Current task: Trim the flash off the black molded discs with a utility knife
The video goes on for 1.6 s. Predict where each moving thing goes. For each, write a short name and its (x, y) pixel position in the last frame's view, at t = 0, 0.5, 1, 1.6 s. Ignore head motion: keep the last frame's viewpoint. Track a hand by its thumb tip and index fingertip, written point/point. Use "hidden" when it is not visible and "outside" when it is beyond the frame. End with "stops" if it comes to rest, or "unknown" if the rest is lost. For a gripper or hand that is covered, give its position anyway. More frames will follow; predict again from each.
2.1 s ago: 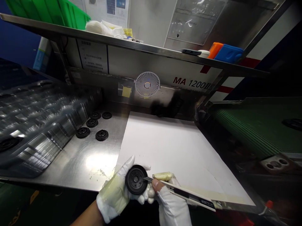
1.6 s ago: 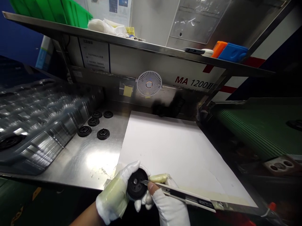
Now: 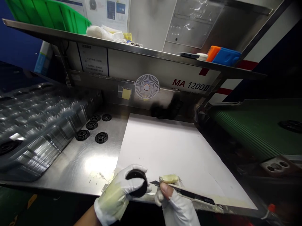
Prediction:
utility knife: (183, 192) (180, 199) (173, 203) (174, 194)
black molded disc: (136, 183) (140, 186) (139, 190) (139, 194)
left hand: (144, 182)/(146, 171) (152, 189)/(148, 181) (151, 194)/(148, 184) (146, 208)/(151, 196)
right hand: (163, 181)/(164, 182) (157, 185)/(160, 187) (154, 193)/(157, 194) (155, 198)/(158, 201)

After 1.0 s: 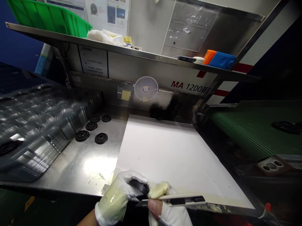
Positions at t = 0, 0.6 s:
utility knife: (172, 201) (172, 192)
left hand: (150, 192)/(147, 183) (146, 206)/(150, 194)
right hand: (153, 191)/(156, 192) (154, 195)/(157, 199)

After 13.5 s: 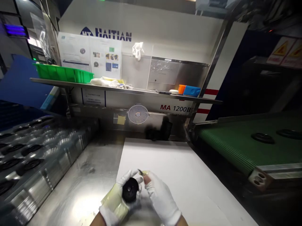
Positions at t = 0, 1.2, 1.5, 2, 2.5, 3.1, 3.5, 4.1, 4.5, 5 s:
utility knife: (142, 174) (133, 193) (133, 192) (134, 192) (131, 193) (131, 194) (132, 193) (132, 195) (137, 193) (132, 197)
black molded disc: (130, 190) (129, 183) (127, 186) (126, 186) (126, 183) (128, 182) (128, 182) (128, 183) (129, 186) (126, 188)
left hand: (133, 175)/(136, 173) (128, 170)/(130, 164) (128, 169)/(128, 168) (127, 174)/(131, 167) (126, 172)/(129, 165) (127, 170)/(130, 164) (129, 167)/(128, 166) (130, 167)/(129, 167) (129, 172)/(131, 166) (126, 175)/(131, 169)
right hand: (145, 177)/(142, 182) (135, 193)/(133, 198) (136, 193)/(135, 200) (136, 193)/(133, 196) (133, 194)/(131, 199) (134, 193)/(132, 201) (134, 194)/(132, 201) (134, 195)/(132, 199) (138, 195)/(137, 201) (135, 199)/(133, 202)

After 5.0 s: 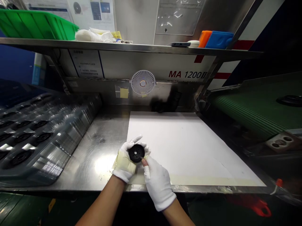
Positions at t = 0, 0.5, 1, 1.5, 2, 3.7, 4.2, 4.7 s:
utility knife: (143, 159) (154, 159) (146, 159) (155, 157) (147, 162) hidden hidden hidden
black molded disc: (136, 153) (135, 152) (136, 154) (134, 153) (135, 154) (89, 147) (92, 147) (94, 147)
black molded disc: (290, 100) (290, 100) (290, 100) (290, 100) (290, 100) (290, 100) (249, 110) (220, 117)
left hand: (136, 143)/(140, 137) (134, 140)/(135, 139) (135, 141)/(134, 139) (133, 143)/(132, 139) (131, 142)/(133, 139) (98, 144)/(93, 138) unknown
right hand: (146, 160)/(143, 163) (153, 160)/(153, 168) (147, 160)/(147, 166) (155, 158)/(156, 164) (148, 163)/(149, 171) unknown

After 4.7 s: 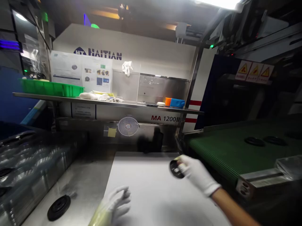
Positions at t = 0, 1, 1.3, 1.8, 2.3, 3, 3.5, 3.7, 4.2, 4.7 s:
black molded disc: (177, 168) hidden hidden outside outside outside outside outside outside outside
left hand: (122, 192)/(125, 190) outside outside (116, 214)/(115, 210) (115, 201)/(114, 199) (116, 205)/(117, 200) (115, 208)/(120, 198) (118, 204)/(118, 201) (118, 209)/(121, 199) (117, 209)/(122, 197)
right hand: (180, 162)/(179, 164) outside outside outside outside outside outside outside outside outside

